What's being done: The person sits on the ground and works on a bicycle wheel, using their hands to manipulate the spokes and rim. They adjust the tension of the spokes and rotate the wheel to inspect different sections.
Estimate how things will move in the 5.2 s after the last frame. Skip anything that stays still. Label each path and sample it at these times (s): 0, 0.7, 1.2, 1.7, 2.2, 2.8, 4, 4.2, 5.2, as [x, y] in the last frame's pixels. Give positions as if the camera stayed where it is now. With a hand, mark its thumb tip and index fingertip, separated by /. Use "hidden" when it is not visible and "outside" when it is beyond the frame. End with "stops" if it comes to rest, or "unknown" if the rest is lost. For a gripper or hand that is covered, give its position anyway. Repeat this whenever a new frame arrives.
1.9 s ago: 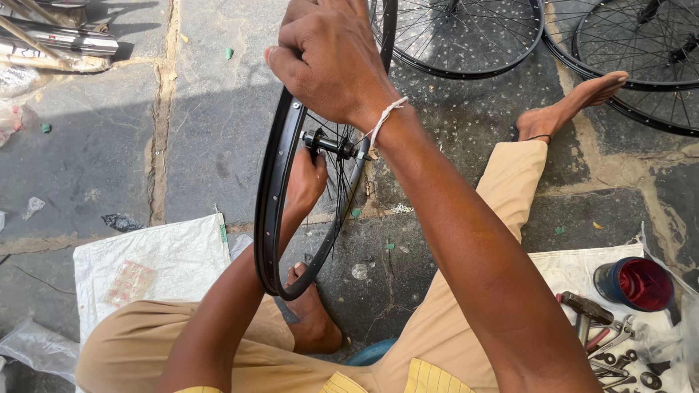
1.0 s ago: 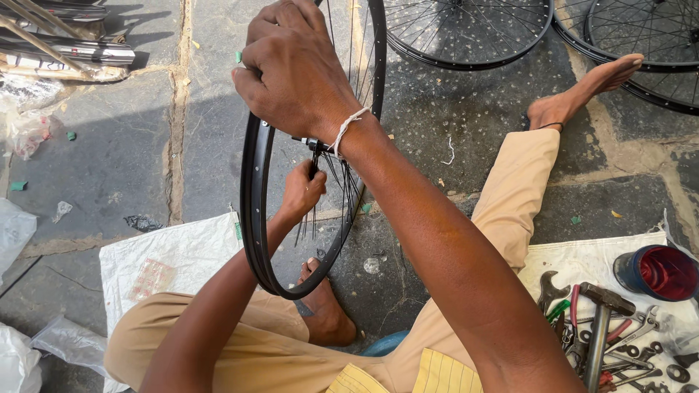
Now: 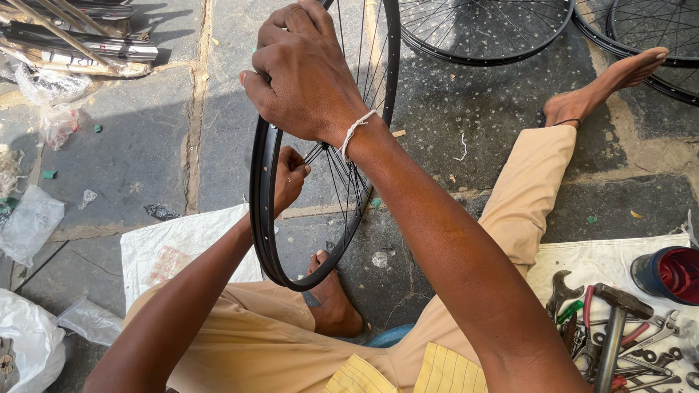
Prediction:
black spoked bicycle wheel: [327, 140] [330, 139] [333, 140] [335, 139] [334, 136] [308, 131] [325, 136] [329, 136] [328, 142]
left hand: [308, 165]/[300, 166] [311, 165]/[303, 167] [312, 166]/[303, 169] [304, 177]/[302, 162] [329, 103]/[323, 102] [324, 215]/[304, 206] [332, 235]/[318, 202] [334, 238]/[319, 206] [325, 225]/[316, 180]
right hand: [249, 74]/[267, 83] [254, 73]/[272, 83] [257, 75]/[274, 83] [260, 80]/[282, 88] [263, 91]/[282, 92] [314, 44]/[320, 35] [341, 205]/[345, 183] [362, 184]/[373, 173] [345, 176]/[333, 169]

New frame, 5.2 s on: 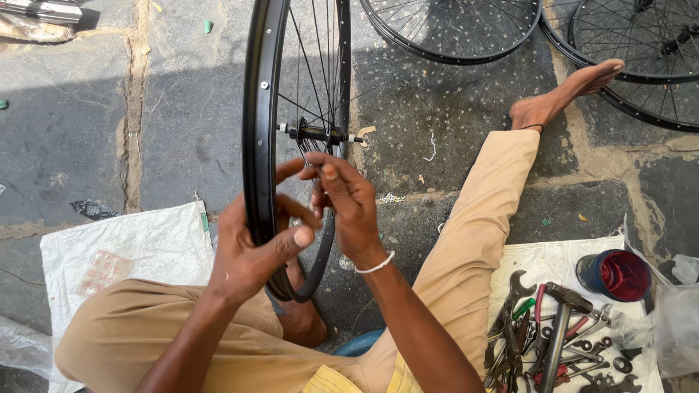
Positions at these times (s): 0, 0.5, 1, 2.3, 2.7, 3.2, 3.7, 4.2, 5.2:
black spoked bicycle wheel: [309, 132] [260, 126] [267, 122] [240, 128] [227, 138] [227, 122] [280, 115] [322, 117] [337, 112]
left hand: [313, 229]/[298, 176] [270, 212]/[237, 187] [298, 222]/[274, 201] [307, 204]/[285, 186] [309, 200]/[288, 179] [296, 196]/[287, 166] [270, 192]/[285, 209] [202, 164]/[213, 184] [226, 155]/[225, 151]
right hand: [324, 169]/[307, 160] [394, 189]/[397, 185] [385, 188]/[388, 186] [369, 128]/[358, 120] [270, 183]/[252, 155] [257, 185]/[230, 154] [332, 130]/[327, 122] [255, 168]/[265, 172] [268, 180]/[258, 148]

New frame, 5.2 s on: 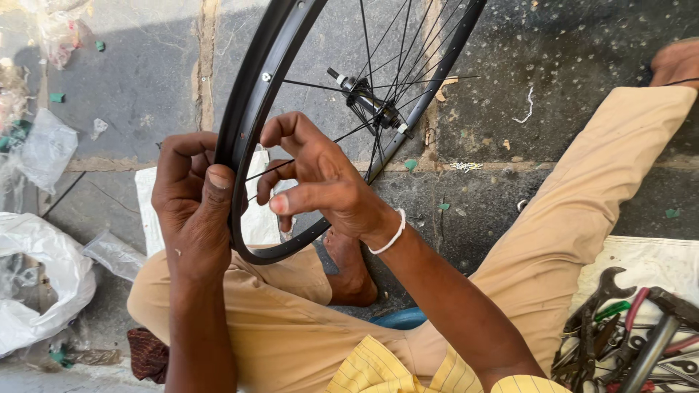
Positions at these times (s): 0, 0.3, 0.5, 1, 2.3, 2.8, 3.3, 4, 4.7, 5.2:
black spoked bicycle wheel: [366, 104] [348, 101] [347, 112] [351, 142] [342, 134] [331, 128] [332, 120] [325, 114] [346, 152] [345, 138]
left hand: [220, 163]/[234, 146] [225, 185]/[253, 207] [200, 205]/[230, 219] [194, 258]/[212, 262] [200, 242]/[212, 258] [199, 245]/[215, 256] [213, 210]/[230, 232] [213, 196]/[233, 218] [212, 258]/[231, 241] [203, 240]/[223, 253]
right hand: [271, 188]/[269, 145] [439, 132]/[440, 128] [430, 134]/[438, 125] [422, 128]/[426, 121] [464, 55]/[464, 39] outside outside [449, 116]/[453, 107] [417, 126]/[417, 119] [437, 87]/[438, 77]

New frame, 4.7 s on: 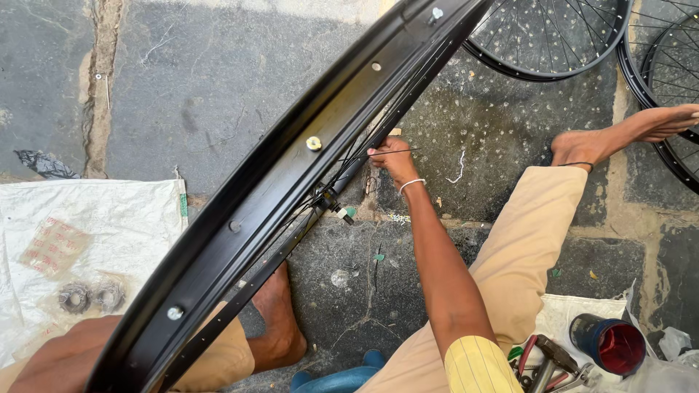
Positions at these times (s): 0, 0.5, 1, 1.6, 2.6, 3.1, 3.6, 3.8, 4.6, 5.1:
black spoked bicycle wheel: [300, 186] [305, 175] [301, 183] [328, 208] [370, 220] [371, 223] [374, 235] [337, 201] [312, 162] [311, 168]
small silver spoke nipple: hidden hidden hidden hidden [230, 342] [231, 351] [220, 363] hidden hidden hidden
left hand: [128, 360]/[152, 317] [116, 344]/[143, 343] [114, 376]/[152, 346] [215, 350]/[231, 343] [259, 331]/[275, 230] [256, 345]/[260, 285] [153, 363]/[239, 315] [200, 278]/[242, 267] [119, 306]/[163, 315] [182, 264]/[198, 290]
right hand: [368, 151]/[368, 143] [395, 117]/[396, 107] [423, 87]/[425, 73] [283, 265]/[264, 281] [299, 260]/[285, 280] [295, 266]/[286, 287] [360, 207]/[347, 196] [406, 160]/[402, 164] [349, 187]/[352, 187] [325, 209]/[328, 213]

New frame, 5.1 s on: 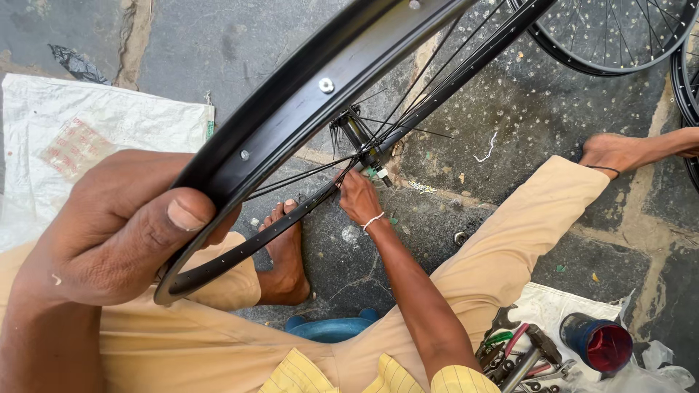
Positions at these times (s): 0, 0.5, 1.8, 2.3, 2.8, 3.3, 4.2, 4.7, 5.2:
black spoked bicycle wheel: [349, 126] [355, 126] [426, 160] [431, 168] [427, 149] [451, 128] [405, 125] [354, 144] [383, 131]
small silver spoke nipple: hidden hidden [275, 216] [270, 232] [270, 202] [402, 108] [572, 16] [548, 63] [577, 32]
left hand: [196, 201]/[208, 234] [148, 237]/[171, 258] [274, 228]/[299, 152] [292, 235]/[305, 159] [218, 266]/[251, 144] [361, 230]/[366, 196] [457, 271]/[443, 219] [464, 272]/[441, 226] [484, 275]/[453, 221]
right hand: [345, 181]/[348, 185] [407, 134]/[410, 132] [347, 183]/[322, 199] [348, 194]/[323, 214] [428, 172]/[421, 149] [433, 187]/[444, 184] [544, 253]/[575, 208] [450, 246]/[449, 203] [462, 242]/[512, 198]

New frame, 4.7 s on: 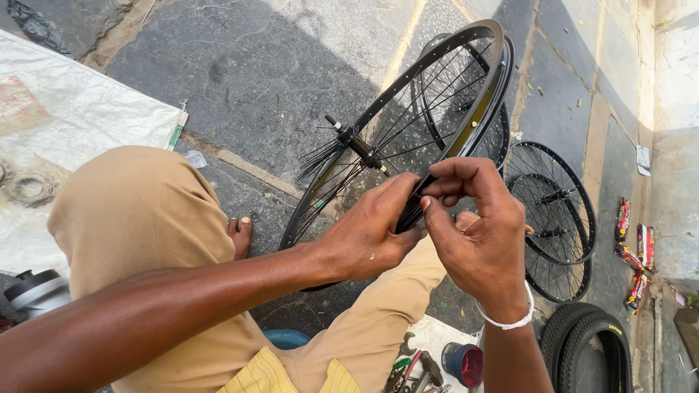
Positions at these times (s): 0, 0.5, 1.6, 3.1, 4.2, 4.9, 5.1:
black spoked bicycle wheel: [382, 147] [397, 145] [383, 162] [412, 156] [382, 142] [379, 145] [381, 149]
small silver spoke nipple: [474, 123] [479, 119] [324, 138] [361, 167] hidden hidden hidden
left hand: [424, 229]/[415, 202] [440, 220]/[421, 200] [289, 205]/[273, 171] [346, 188]/[330, 214] [384, 236]/[371, 196] stops
right hand: [430, 200]/[438, 171] [433, 200]/[457, 176] [306, 205]/[299, 205] [331, 207]/[343, 197] [354, 181]/[353, 183] [357, 181]/[348, 180] [348, 179]/[351, 176]

